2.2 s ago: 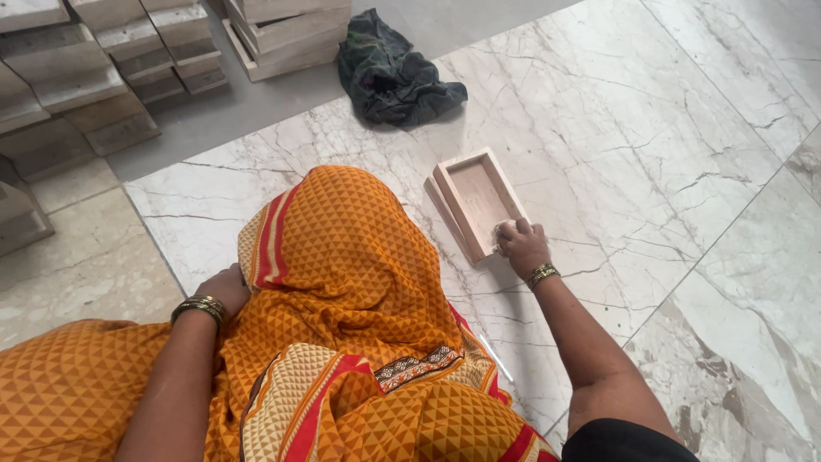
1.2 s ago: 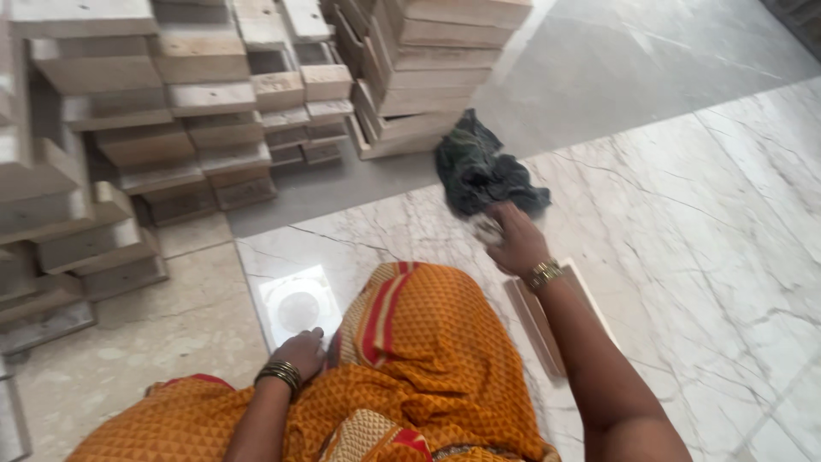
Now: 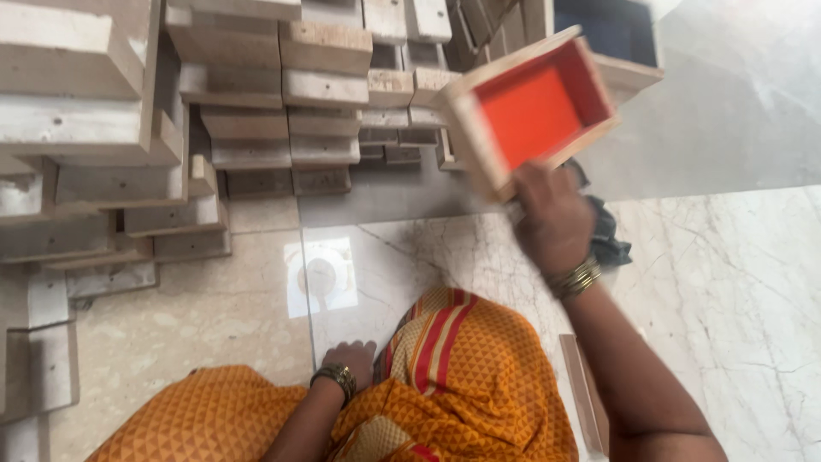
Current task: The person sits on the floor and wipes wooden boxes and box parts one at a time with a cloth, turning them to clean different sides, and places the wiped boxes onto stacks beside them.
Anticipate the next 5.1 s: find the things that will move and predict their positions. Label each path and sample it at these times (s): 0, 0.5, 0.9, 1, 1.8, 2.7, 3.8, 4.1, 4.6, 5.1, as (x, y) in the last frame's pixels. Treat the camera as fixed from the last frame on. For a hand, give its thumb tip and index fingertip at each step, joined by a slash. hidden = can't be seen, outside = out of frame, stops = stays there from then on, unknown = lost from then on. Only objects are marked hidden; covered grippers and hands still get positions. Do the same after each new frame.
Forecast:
wooden box with red interior: (529, 113) (347, 236) (340, 265) (336, 265) (336, 255) (345, 281) (350, 278) stops
small light grey cloth: (516, 212) (364, 303) (374, 281) (376, 276) (392, 239) (361, 244) (344, 245) (329, 312) (350, 248) (311, 261)
left hand: (367, 364)/(367, 354) (366, 365)/(365, 355) (369, 364)/(368, 355) (368, 365)/(367, 357) (373, 301)/(338, 267) (337, 286)/(330, 274) (309, 291)/(307, 285) (314, 292)/(304, 286) (313, 291)/(305, 286) (312, 295)/(307, 294)
right hand: (520, 199)/(518, 178) (370, 298)/(354, 281) (353, 330)/(346, 316) (358, 332)/(333, 306) (389, 232)/(393, 201) (367, 250)/(366, 225) (358, 248)/(343, 237) (349, 308)/(334, 302) (361, 265)/(352, 248) (332, 271)/(316, 251)

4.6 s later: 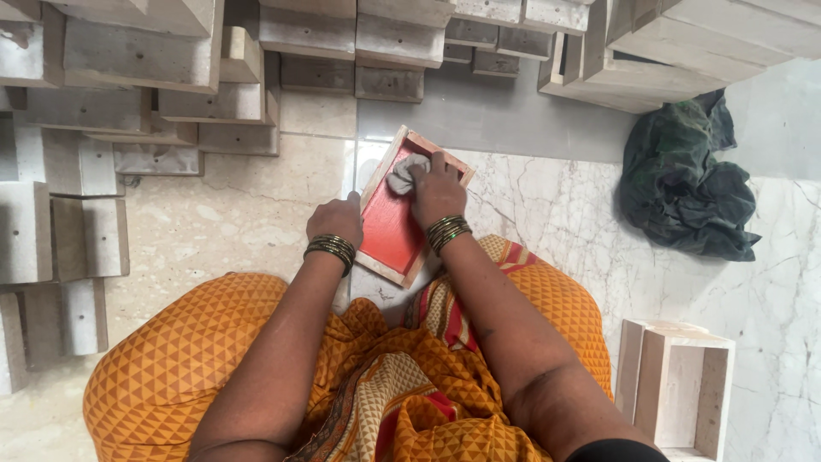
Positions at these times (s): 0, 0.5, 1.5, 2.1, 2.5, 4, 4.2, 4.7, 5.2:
small light grey cloth: (408, 175) (361, 185) (405, 163) (379, 236) (366, 251) (481, 158) (500, 151) (416, 179) (356, 192)
left hand: (359, 216)/(351, 208) (357, 218)/(353, 216) (364, 219)/(353, 211) (363, 220)/(350, 212) (366, 218)/(349, 207) (352, 191)/(321, 156) (356, 196)/(323, 158) (366, 269)/(338, 176) (363, 273)/(350, 198)
right hand: (417, 197)/(410, 176) (383, 201)/(368, 174) (413, 186)/(405, 160) (386, 247)/(388, 229) (367, 270)/(373, 234) (466, 152)/(484, 163) (489, 139)/(512, 147) (415, 204)/(433, 157) (381, 210)/(364, 183)

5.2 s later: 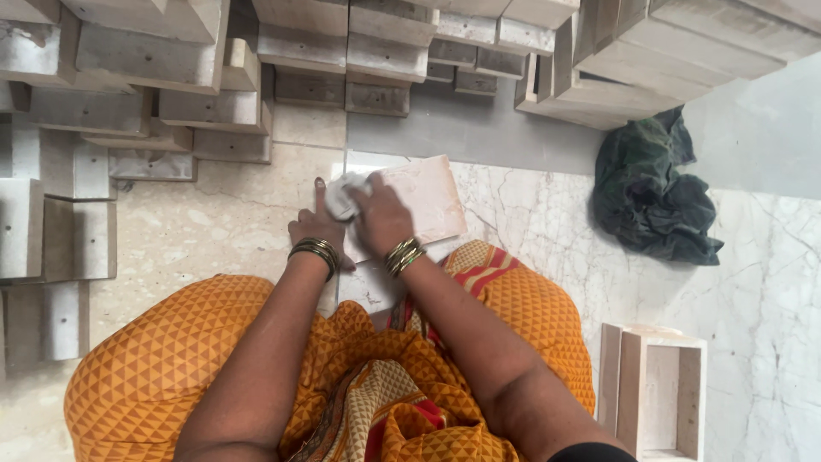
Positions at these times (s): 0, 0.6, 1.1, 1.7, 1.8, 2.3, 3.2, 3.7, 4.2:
wooden box with red interior: (395, 209) (390, 209) (388, 211) (371, 209) (368, 215) (387, 260) (389, 326) (400, 333) (387, 331)
small light grey cloth: (345, 196) (367, 255) (466, 211) (446, 217) (444, 219) (484, 238) (445, 287) (408, 346) (447, 303)
left hand: (351, 275)/(340, 203) (346, 253)/(333, 177) (338, 189)/(313, 198) (330, 166)/(301, 171) (335, 178)/(307, 180) (362, 271)/(324, 226) (360, 347)/(343, 306) (361, 358)/(353, 321) (340, 351)/(345, 305)
right hand: (369, 214)/(353, 188) (371, 259)/(367, 230) (465, 203)/(478, 183) (437, 210)/(448, 178) (437, 212)/(451, 181) (473, 241)/(517, 212) (438, 310)/(437, 279) (412, 359)/(411, 337) (452, 329)/(458, 292)

